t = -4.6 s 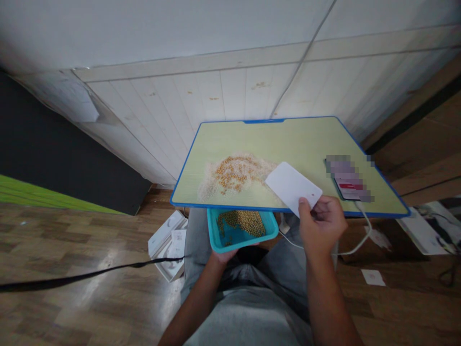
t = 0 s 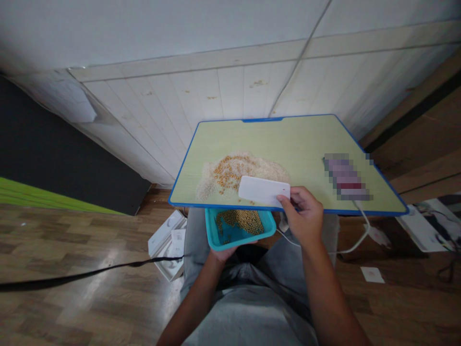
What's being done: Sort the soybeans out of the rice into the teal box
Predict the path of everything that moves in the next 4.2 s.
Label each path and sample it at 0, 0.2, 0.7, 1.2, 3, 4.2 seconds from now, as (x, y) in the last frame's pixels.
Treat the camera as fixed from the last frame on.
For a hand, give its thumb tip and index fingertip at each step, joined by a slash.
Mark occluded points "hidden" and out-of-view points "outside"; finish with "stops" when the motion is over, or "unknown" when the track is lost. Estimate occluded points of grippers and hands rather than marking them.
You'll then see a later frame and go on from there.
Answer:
white plastic card: (264, 191) (258, 195) (280, 183) (240, 203) (274, 189) (305, 172)
right hand: (277, 196)/(281, 197) (272, 197)/(274, 200) (287, 193)/(295, 198) (249, 214)/(258, 221) (279, 199)/(289, 209) (307, 185)/(320, 192)

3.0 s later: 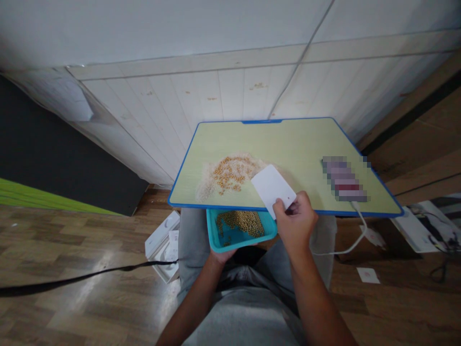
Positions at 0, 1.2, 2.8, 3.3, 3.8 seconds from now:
white plastic card: (274, 190) (304, 173) (277, 173) (273, 175) (269, 178)
right hand: (278, 201)/(289, 210) (306, 187)/(319, 194) (287, 179)/(288, 177) (285, 181)/(286, 178) (282, 182)/(281, 180)

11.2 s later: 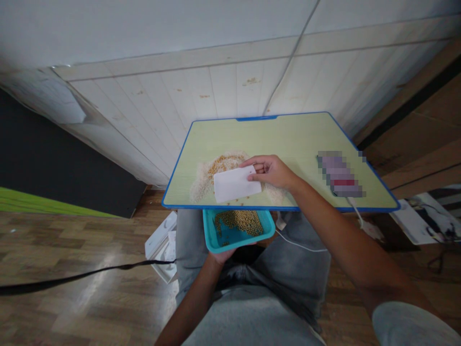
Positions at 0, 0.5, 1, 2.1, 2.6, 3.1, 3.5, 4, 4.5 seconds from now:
white plastic card: (237, 184) (237, 185) (237, 194) (254, 165) (240, 168) (239, 169) (239, 173) (241, 175) (244, 177)
right hand: (245, 182)/(238, 169) (245, 184)/(238, 171) (245, 192)/(243, 178) (260, 160)/(259, 150) (248, 168)/(246, 154) (249, 170)/(245, 156) (248, 172)/(244, 158) (250, 173)/(245, 160) (253, 173)/(246, 160)

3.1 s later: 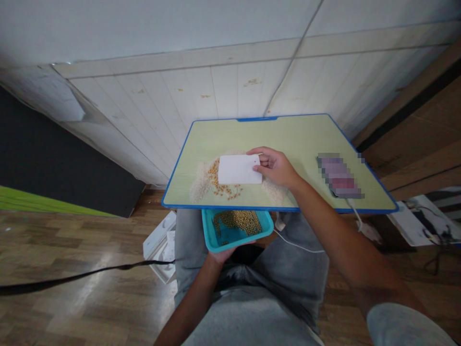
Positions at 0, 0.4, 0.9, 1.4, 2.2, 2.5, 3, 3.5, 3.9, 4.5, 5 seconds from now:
white plastic card: (240, 169) (239, 173) (241, 175) (244, 178) (246, 180) (250, 180) (255, 181) (251, 174) (244, 188) (244, 170) (245, 175)
right hand: (249, 170)/(246, 156) (249, 172)/(245, 159) (251, 174)/(245, 160) (254, 173)/(247, 160) (255, 174)/(247, 162) (258, 172)/(250, 162) (262, 168)/(254, 161) (258, 165)/(253, 156) (251, 181)/(248, 170) (255, 169)/(259, 159) (254, 172)/(258, 162)

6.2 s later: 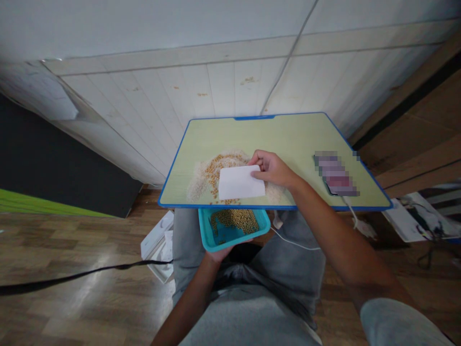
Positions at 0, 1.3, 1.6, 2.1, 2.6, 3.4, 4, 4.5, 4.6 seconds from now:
white plastic card: (241, 183) (242, 186) (242, 186) (242, 187) (242, 186) (256, 188) (258, 184) (257, 190) (259, 188)
right hand: (248, 178)/(252, 167) (249, 181)/(251, 169) (249, 181)/(251, 170) (249, 181)/(251, 170) (250, 181)/(252, 170) (265, 182)/(268, 173) (268, 182)/(269, 175) stops

